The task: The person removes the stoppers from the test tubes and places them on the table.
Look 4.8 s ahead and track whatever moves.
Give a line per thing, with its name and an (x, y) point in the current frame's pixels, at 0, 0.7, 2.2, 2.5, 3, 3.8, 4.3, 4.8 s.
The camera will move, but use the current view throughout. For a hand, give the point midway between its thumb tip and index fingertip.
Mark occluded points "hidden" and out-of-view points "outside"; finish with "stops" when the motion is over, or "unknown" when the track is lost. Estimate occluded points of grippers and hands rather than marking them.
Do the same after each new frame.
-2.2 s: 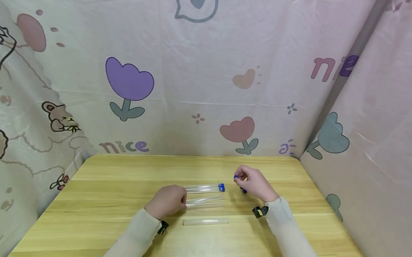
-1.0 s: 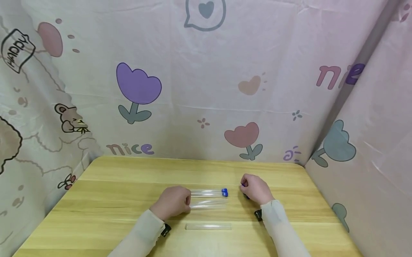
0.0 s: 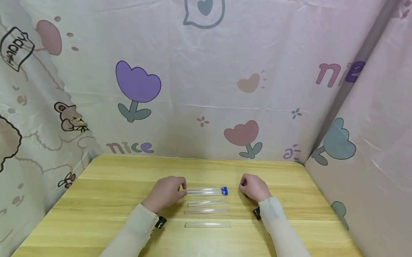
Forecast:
clear test tube: (205, 193) (205, 193) (209, 185) (212, 179) (210, 174) stops
blue stopper: (225, 193) (225, 193) (230, 181) (234, 175) stops
left hand: (181, 193) (183, 194) (186, 191) (186, 186) (183, 177) stops
right hand: (238, 188) (233, 188) (234, 178) (229, 177) stops

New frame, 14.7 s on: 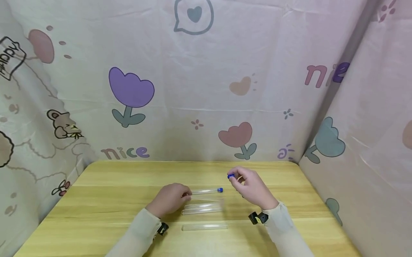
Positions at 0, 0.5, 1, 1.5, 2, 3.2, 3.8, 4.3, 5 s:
clear test tube: (202, 191) (202, 191) (202, 191) (202, 191) (202, 191) (202, 191) (202, 191) (201, 192) (198, 173)
blue stopper: (231, 176) (231, 176) (233, 176) (236, 180) (235, 184) (235, 184) (235, 184) (235, 184) hidden
blue stopper: (220, 190) (220, 190) (220, 190) (220, 190) (220, 190) (220, 190) (220, 190) (220, 189) (219, 169)
left hand: (186, 200) (184, 203) (183, 204) (182, 202) (181, 202) (180, 205) (179, 194) (180, 197) (173, 180)
right hand: (225, 179) (224, 180) (228, 179) (231, 183) (230, 184) (228, 176) (225, 179) (221, 182) (222, 168)

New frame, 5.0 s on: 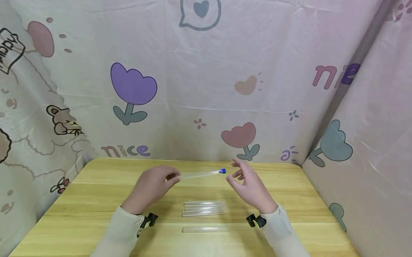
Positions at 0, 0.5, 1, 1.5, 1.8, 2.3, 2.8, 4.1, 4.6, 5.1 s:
right hand: (225, 169) (223, 174) (223, 175) (223, 175) (223, 174) (222, 176) (222, 177) (222, 177) (224, 177) (222, 180)

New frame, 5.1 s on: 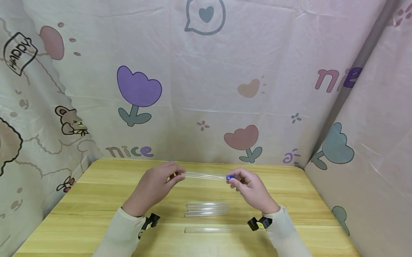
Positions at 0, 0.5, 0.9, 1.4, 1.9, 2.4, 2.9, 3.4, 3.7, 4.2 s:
clear test tube: (206, 176) (207, 175) (207, 175) (207, 176) (207, 176) (208, 176) (207, 176) (207, 177) (207, 186) (208, 196)
left hand: (180, 178) (180, 178) (181, 178) (181, 179) (181, 180) (181, 181) (180, 180) (180, 182) (182, 189) (185, 196)

